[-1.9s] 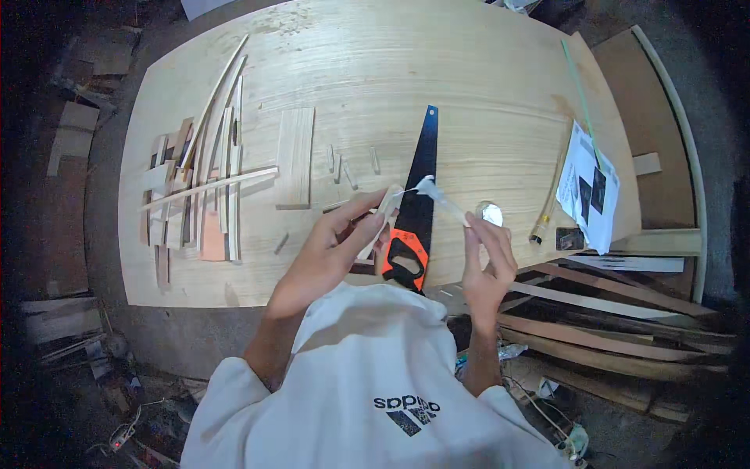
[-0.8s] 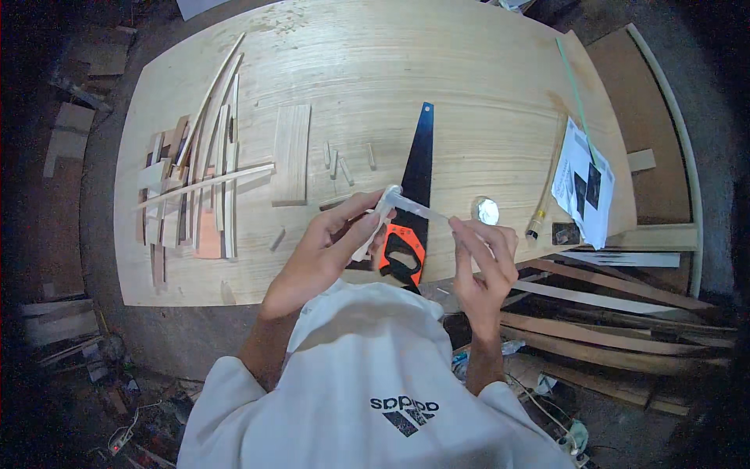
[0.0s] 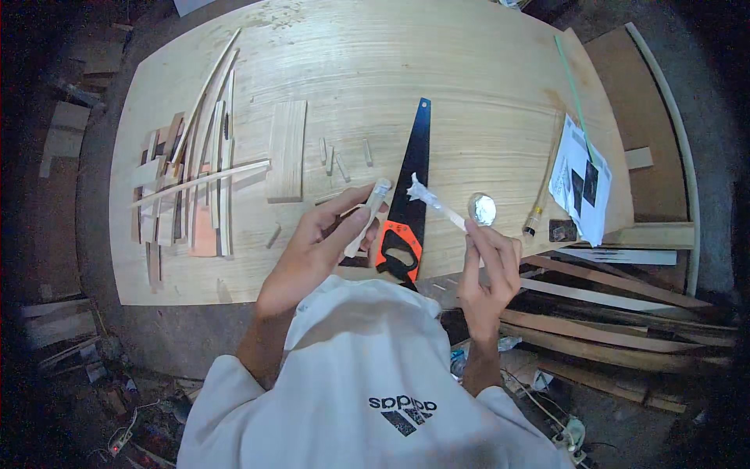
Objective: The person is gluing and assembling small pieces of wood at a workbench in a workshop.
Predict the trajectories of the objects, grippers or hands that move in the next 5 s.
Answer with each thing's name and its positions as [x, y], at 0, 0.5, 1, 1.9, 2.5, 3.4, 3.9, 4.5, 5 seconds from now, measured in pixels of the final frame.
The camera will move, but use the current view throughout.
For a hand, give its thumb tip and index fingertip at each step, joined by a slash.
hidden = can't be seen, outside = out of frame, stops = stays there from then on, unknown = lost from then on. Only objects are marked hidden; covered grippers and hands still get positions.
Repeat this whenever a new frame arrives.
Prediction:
glue applicator stick: [445, 211] [433, 209] [449, 197] [485, 231] [483, 236] [404, 265] stops
longer small plywood strip: [368, 216] [371, 217] [376, 220] [381, 231] [333, 228] [255, 253] [242, 257] [253, 258] [255, 258]
shorter small plywood block: hidden hidden hidden hidden hidden [302, 238] [272, 241] [287, 243] [287, 240]
left hand: [367, 210]/[382, 190] [369, 212]/[384, 192] [372, 214]/[389, 195] [384, 225]/[392, 211] [331, 221]/[341, 208] [247, 247]/[259, 235] [237, 253]/[250, 232] [249, 255]/[258, 233] [249, 257]/[258, 233]
right hand: [472, 248]/[469, 224] [467, 247]/[468, 225] [470, 234]/[470, 218] [476, 243]/[485, 236] [472, 239]/[482, 231] [299, 250]/[307, 236] [286, 251]/[278, 230] [290, 250]/[286, 226] [289, 247]/[283, 224]

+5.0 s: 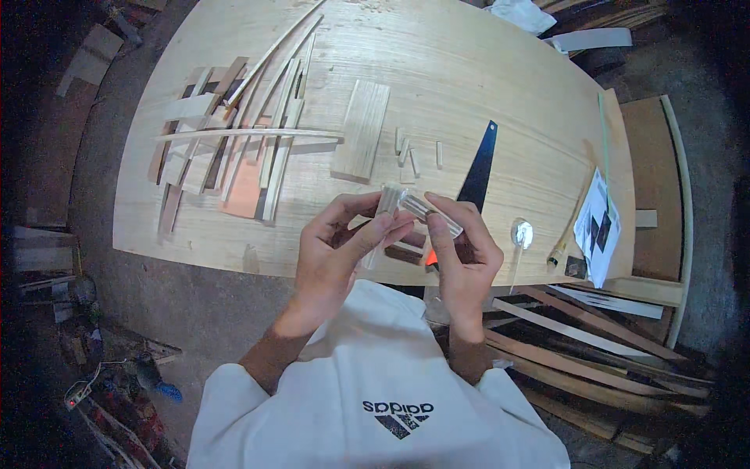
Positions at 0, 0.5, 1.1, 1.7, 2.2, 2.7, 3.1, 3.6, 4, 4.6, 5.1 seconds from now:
shorter small plywood block: [429, 215] [430, 212] [430, 208] [431, 205] [431, 207] [431, 207] [431, 206] [429, 198] stops
right hand: [427, 222]/[431, 197] [423, 218]/[434, 194] [427, 215]/[434, 189] [431, 211]/[433, 186] [430, 214]/[433, 188] [430, 213]/[433, 187] [430, 214]/[433, 189] [429, 205]/[429, 184] stops

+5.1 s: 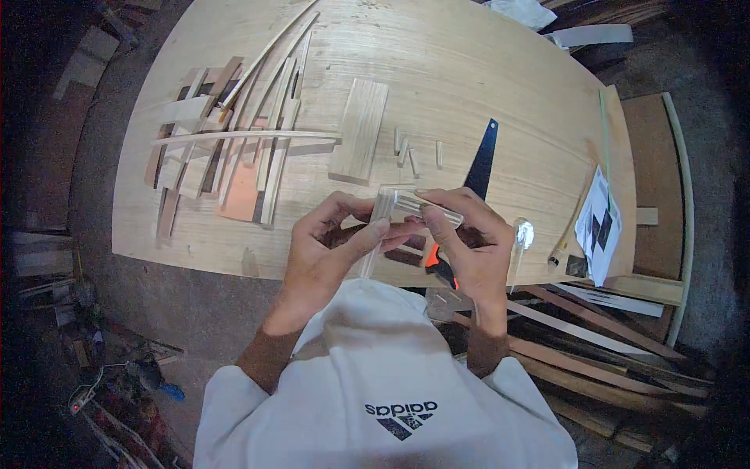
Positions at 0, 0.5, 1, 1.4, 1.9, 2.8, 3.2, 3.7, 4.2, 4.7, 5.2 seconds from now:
longer small plywood strip: [377, 230] [376, 230] [375, 230] [372, 226] [386, 224] [302, 238] [315, 229] [335, 230] [360, 233] [361, 233] [363, 239]
shorter small plywood block: [428, 210] [426, 211] [425, 211] [424, 211] [383, 181] [353, 160] [341, 158] [391, 202] [394, 205] [399, 206] [401, 218]
left hand: [380, 227]/[379, 211] [378, 227]/[379, 210] [380, 227]/[379, 211] [375, 225]/[375, 209] [376, 243]/[378, 219] [299, 233]/[303, 224] [306, 224]/[315, 212] [326, 223]/[341, 207] [349, 231]/[357, 211] [356, 233]/[358, 212] [353, 233]/[364, 214]
right hand: [427, 216]/[424, 194] [427, 218]/[423, 197] [426, 216]/[421, 195] [421, 221]/[420, 194] [409, 253]/[418, 195] [362, 181]/[379, 181] [346, 161]/[366, 152] [393, 214]/[396, 186] [407, 215]/[405, 189] [425, 225]/[414, 192] [427, 241]/[423, 208]

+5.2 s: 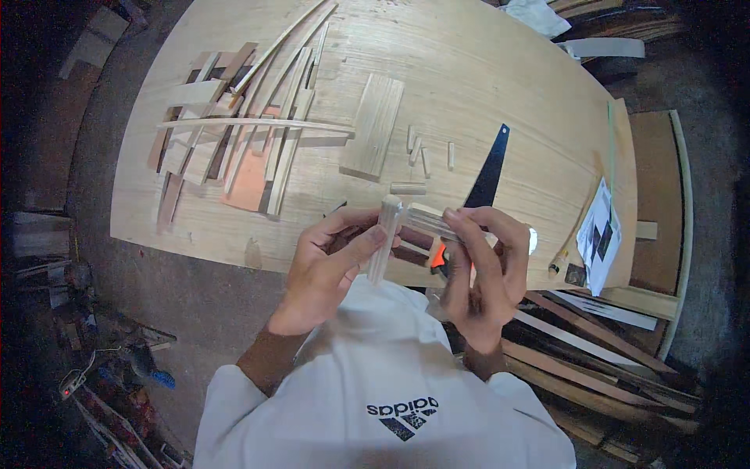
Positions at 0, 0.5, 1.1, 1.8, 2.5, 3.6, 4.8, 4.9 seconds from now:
longer small plywood strip: [383, 238] [380, 239] [381, 238] [388, 239] [387, 239] [387, 237] [385, 260] [385, 258]
shorter small plywood block: [429, 220] [421, 214] [416, 216] [424, 220] [422, 219] [420, 216] [404, 265] [406, 265]
left hand: [374, 232]/[384, 213] [374, 232]/[385, 212] [373, 232]/[384, 210] [380, 239]/[385, 218] [380, 238]/[388, 218] [380, 237]/[389, 214] [388, 263]/[404, 230] [379, 258]/[405, 224]
right hand: [449, 245]/[453, 213] [445, 244]/[443, 210] [441, 244]/[437, 211] [444, 246]/[444, 215] [446, 247]/[440, 215] [445, 245]/[439, 212] [405, 267]/[423, 237] [406, 265]/[416, 240]

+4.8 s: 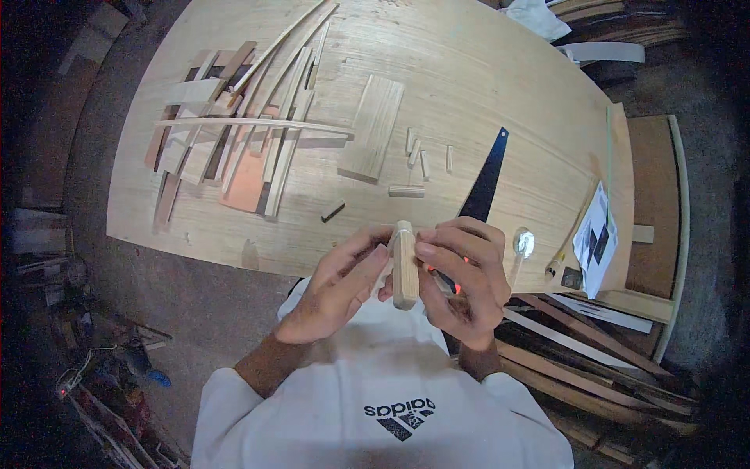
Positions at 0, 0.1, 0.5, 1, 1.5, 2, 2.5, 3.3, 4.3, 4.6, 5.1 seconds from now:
longer small plywood strip: [386, 265] [386, 263] [380, 260] [378, 257] [379, 255] [377, 257] [377, 268] [370, 275] [365, 276] [365, 281] [375, 273]
shorter small plywood block: [405, 271] [407, 271] [401, 271] [397, 267] [398, 269] [396, 273] [394, 292] [385, 297] [377, 297] [372, 305] [336, 265]
left hand: [389, 268]/[404, 235] [380, 263]/[406, 229] [405, 311]/[398, 225] [410, 314]/[394, 227] [420, 320]/[398, 227] [410, 323]/[386, 232] [409, 345]/[394, 247] [395, 333]/[385, 257] [396, 339]/[384, 255] [387, 355]/[383, 262] [273, 267]/[395, 264]
right hand: [406, 272]/[425, 243] [406, 269]/[418, 246] [403, 271]/[411, 249] [400, 270]/[406, 246] [401, 272]/[408, 250] [398, 274]/[406, 254] [398, 277]/[405, 234] [392, 281]/[388, 256] [391, 312]/[393, 254] [402, 328]/[414, 256] [407, 331]/[411, 263]

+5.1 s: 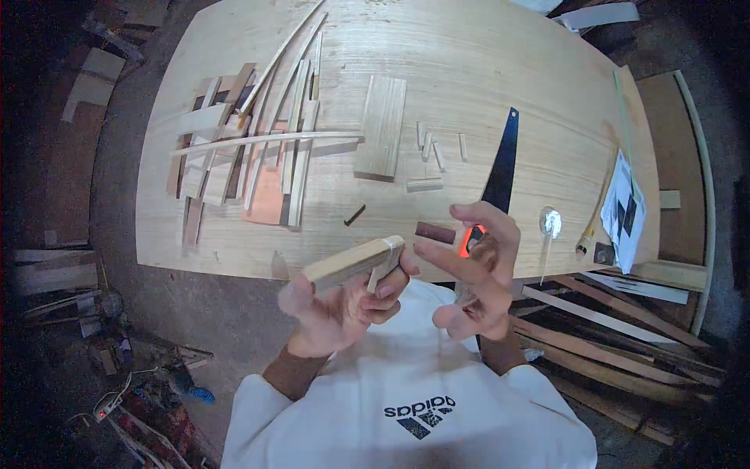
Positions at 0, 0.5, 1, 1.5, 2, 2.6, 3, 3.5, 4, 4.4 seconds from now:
longer small plywood strip: [384, 269] [389, 278] [390, 285] [396, 289] [393, 294] [422, 290] [415, 298] [417, 299] [401, 294] [396, 290]
shorter small plywood block: [346, 264] [356, 261] [366, 264] [369, 273] [398, 321] [451, 331] [448, 335] [446, 336] [430, 332] [415, 325]
left hand: [282, 271]/[408, 258] [273, 252]/[407, 264] [297, 247]/[417, 266] [306, 260]/[423, 273] [409, 354]/[416, 272] [446, 374]/[438, 284] [443, 378]/[429, 294] [440, 382]/[429, 300] [431, 381]/[433, 276] [416, 380]/[419, 277]
right hand: [422, 323]/[419, 254] [420, 347]/[411, 267] [420, 347]/[408, 288] [458, 360]/[429, 279] [516, 333]/[442, 261] [553, 362]/[436, 294] [505, 382]/[430, 290] [478, 368]/[449, 287] [566, 313]/[448, 274] [558, 311]/[426, 288]

